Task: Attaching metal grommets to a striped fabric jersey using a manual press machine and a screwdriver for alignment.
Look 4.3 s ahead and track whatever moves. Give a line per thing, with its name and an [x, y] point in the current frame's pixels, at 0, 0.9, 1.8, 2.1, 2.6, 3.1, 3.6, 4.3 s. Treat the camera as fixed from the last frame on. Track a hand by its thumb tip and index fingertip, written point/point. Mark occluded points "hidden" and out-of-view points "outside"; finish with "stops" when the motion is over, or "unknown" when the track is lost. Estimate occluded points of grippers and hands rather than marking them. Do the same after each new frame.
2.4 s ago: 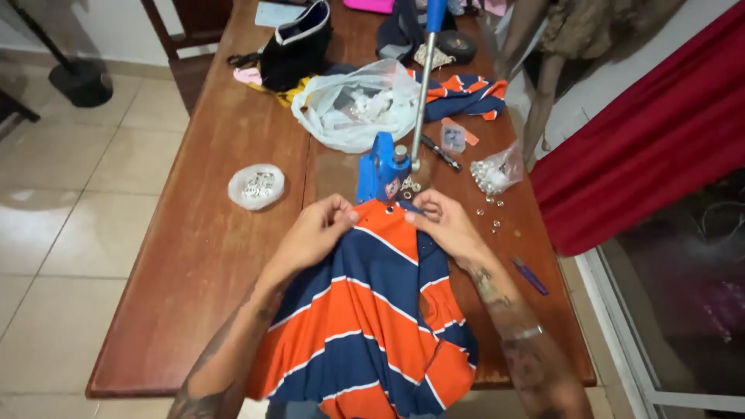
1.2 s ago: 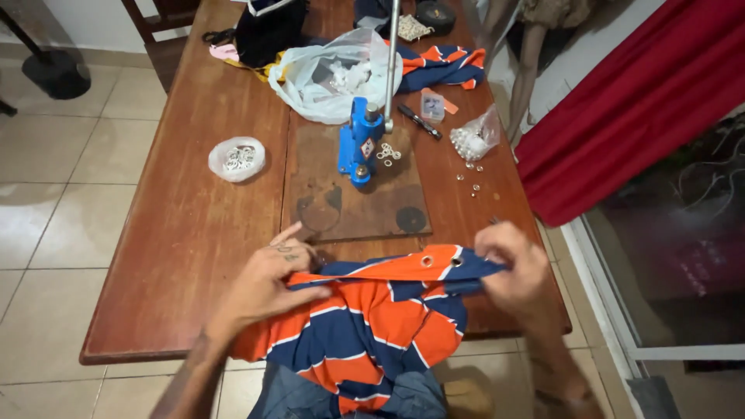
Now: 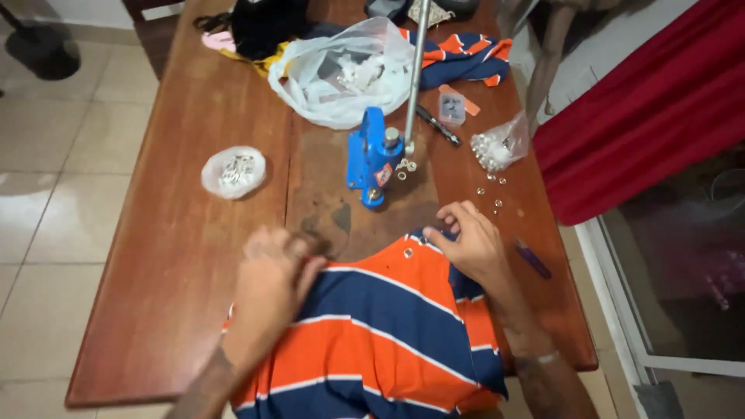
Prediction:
orange and navy striped jersey: [367, 338] [365, 338] [365, 338] [365, 338] [368, 342] [363, 312] [362, 307] [356, 308]
small metal grommet: [498, 204] [501, 200] [391, 189] [380, 189] [374, 190] hidden hidden hidden
left hand: [322, 261]/[307, 250] [329, 236]/[332, 225] [315, 232]/[318, 221] [319, 233]/[322, 224] [369, 262]/[370, 243] [348, 192]/[349, 194] [350, 179]/[352, 180] [352, 194]/[372, 185]
right hand: [427, 236]/[440, 220] [507, 207]/[507, 194] [395, 190]/[404, 177] [384, 187]/[389, 180] [396, 261]/[390, 235] [398, 191]/[396, 189] [384, 178]/[389, 169] [383, 180]/[386, 174]

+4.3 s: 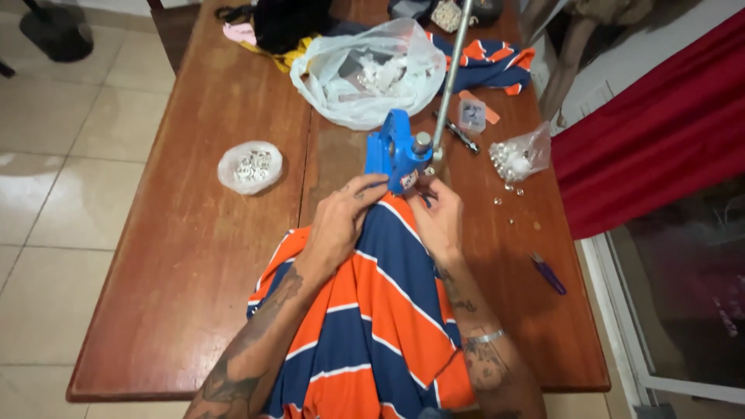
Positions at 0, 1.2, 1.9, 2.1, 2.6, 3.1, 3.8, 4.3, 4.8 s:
thin metal washer ring: hidden hidden [438, 172] [446, 174] [403, 197] [401, 207] [394, 193] stops
left hand: [372, 199]/[393, 191] [372, 201]/[393, 189] [373, 202]/[393, 189] [373, 201]/[393, 188] [372, 201]/[395, 187] [373, 200]/[397, 187] [373, 200]/[398, 185] [371, 200]/[395, 186] [375, 194]/[391, 175]
right hand: [403, 186]/[406, 179] [424, 221]/[421, 208] [442, 171]/[445, 162] [446, 174]/[450, 167] [408, 208]/[402, 207] [406, 206]/[404, 214] [399, 197]/[394, 194] [401, 206]/[430, 170] outside

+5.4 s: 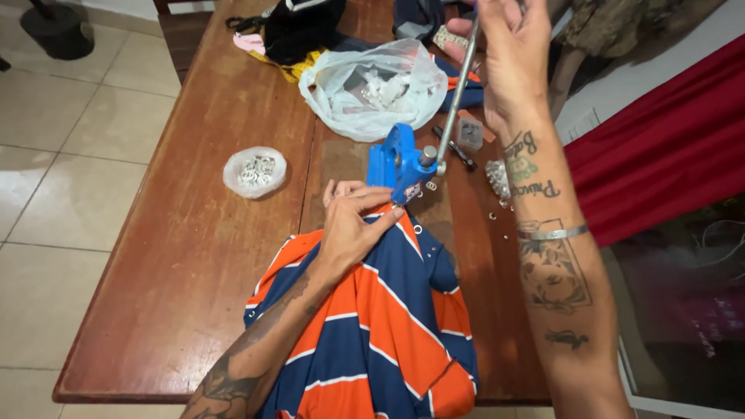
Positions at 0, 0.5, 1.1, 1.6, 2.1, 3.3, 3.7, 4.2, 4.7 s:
orange and navy striped jersey: [367, 320] [367, 322] [366, 326] [366, 328] [367, 325] [369, 326] [369, 325] [371, 314] [371, 341]
metal press lever with blue grip: [464, 72] [464, 75] [476, 179] [454, 212] [427, 250] [462, 231] [475, 77] [465, 90] [465, 90]
left hand: [401, 210]/[396, 197] [399, 210]/[396, 197] [398, 211]/[393, 199] [399, 215]/[396, 200] [396, 215]/[393, 200] [397, 217]/[393, 204] [399, 216]/[395, 203] [380, 213]/[367, 221] [378, 248]/[369, 243]
right hand: outside outside [556, 155]/[547, 155] [532, 254]/[503, 258] [452, 343]/[447, 342] [466, 326]/[471, 320] outside [409, 199]/[405, 191] [428, 246]/[431, 240]

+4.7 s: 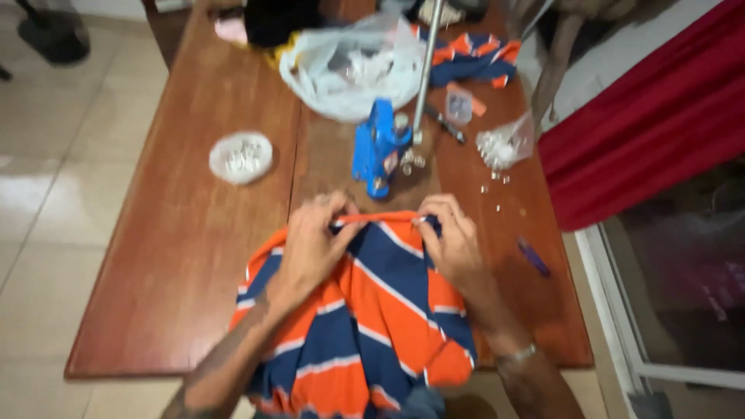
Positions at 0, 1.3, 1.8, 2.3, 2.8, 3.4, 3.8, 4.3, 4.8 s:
orange and navy striped jersey: [361, 314] [368, 360] [379, 403] [392, 354] [377, 338] [383, 329] [382, 335] [379, 350] [382, 353]
purple thread snips: [533, 257] [533, 257] [533, 257] [533, 257] [533, 257] [528, 259] [529, 259] [465, 291] [474, 272]
left hand: [363, 224]/[354, 218] [280, 287]/[275, 302] [279, 345]/[270, 344] [329, 286]/[318, 274] [320, 254]/[305, 244] [415, 271]/[413, 241] [416, 275]/[414, 267] [409, 288]/[408, 284] [431, 302]/[428, 297]
right hand: [415, 219]/[417, 214] [490, 311]/[477, 311] [531, 360]/[553, 353] [516, 253]/[517, 252] [442, 246]/[456, 241] [511, 258]/[527, 246] [515, 256]/[526, 260] [434, 293]/[431, 288] [442, 266]/[440, 263]

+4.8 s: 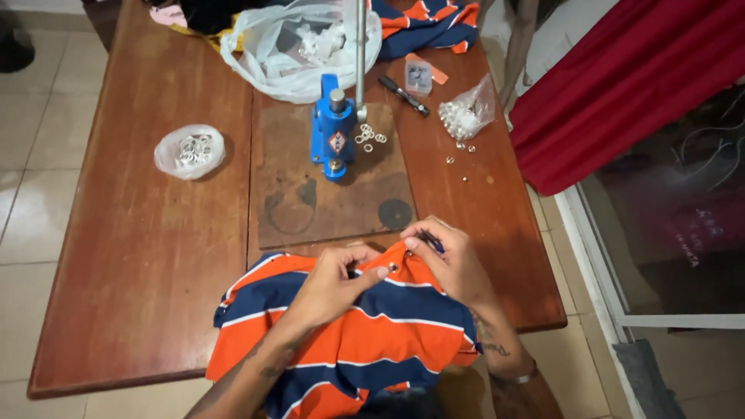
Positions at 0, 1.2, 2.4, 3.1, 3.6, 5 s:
orange and navy striped jersey: [349, 332] [349, 337] [348, 332] [348, 323] [335, 324] [337, 302]
purple thread snips: [430, 242] hidden [453, 207] [459, 214] stops
small metal grommet: [466, 179] [466, 179] [466, 179] [450, 161] [342, 165] [335, 168]
left hand: [395, 276]/[393, 272] [385, 311]/[369, 335] [330, 271]/[338, 264] [336, 270]/[335, 263] [335, 267]/[332, 265] [309, 221]/[307, 218]
right hand: [404, 239]/[402, 237] [421, 302]/[407, 303] [455, 215]/[458, 194] [454, 166]/[455, 159] [347, 166]/[358, 160] [393, 141]/[404, 135]

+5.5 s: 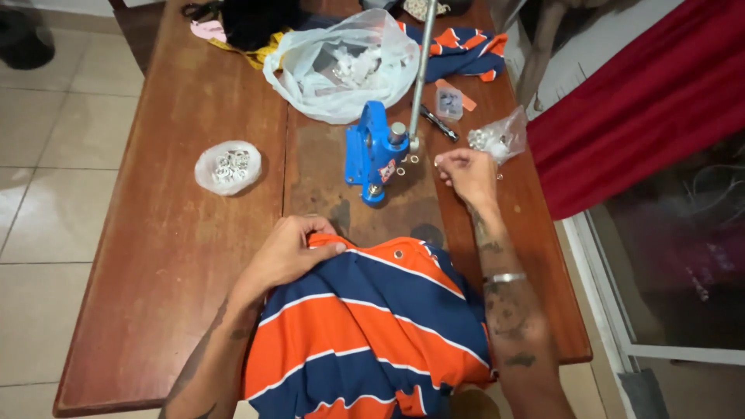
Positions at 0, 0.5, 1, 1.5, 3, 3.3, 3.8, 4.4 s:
orange and navy striped jersey: [367, 328] [364, 329] [369, 317] [362, 296] [362, 302] [363, 303] [363, 300] [369, 303]
thin metal washer ring: [438, 163] [396, 184] hidden hidden [378, 188] stops
left hand: [344, 252]/[339, 245] [344, 246]/[342, 240] [343, 207]/[345, 215] [358, 173]/[354, 176] [362, 181]/[357, 186] stops
right hand: [439, 160]/[439, 157] [398, 184]/[394, 184] [416, 187]/[413, 184] [405, 152]/[409, 127] [380, 192]/[381, 188] [376, 192]/[387, 185] [381, 192]/[392, 185] outside

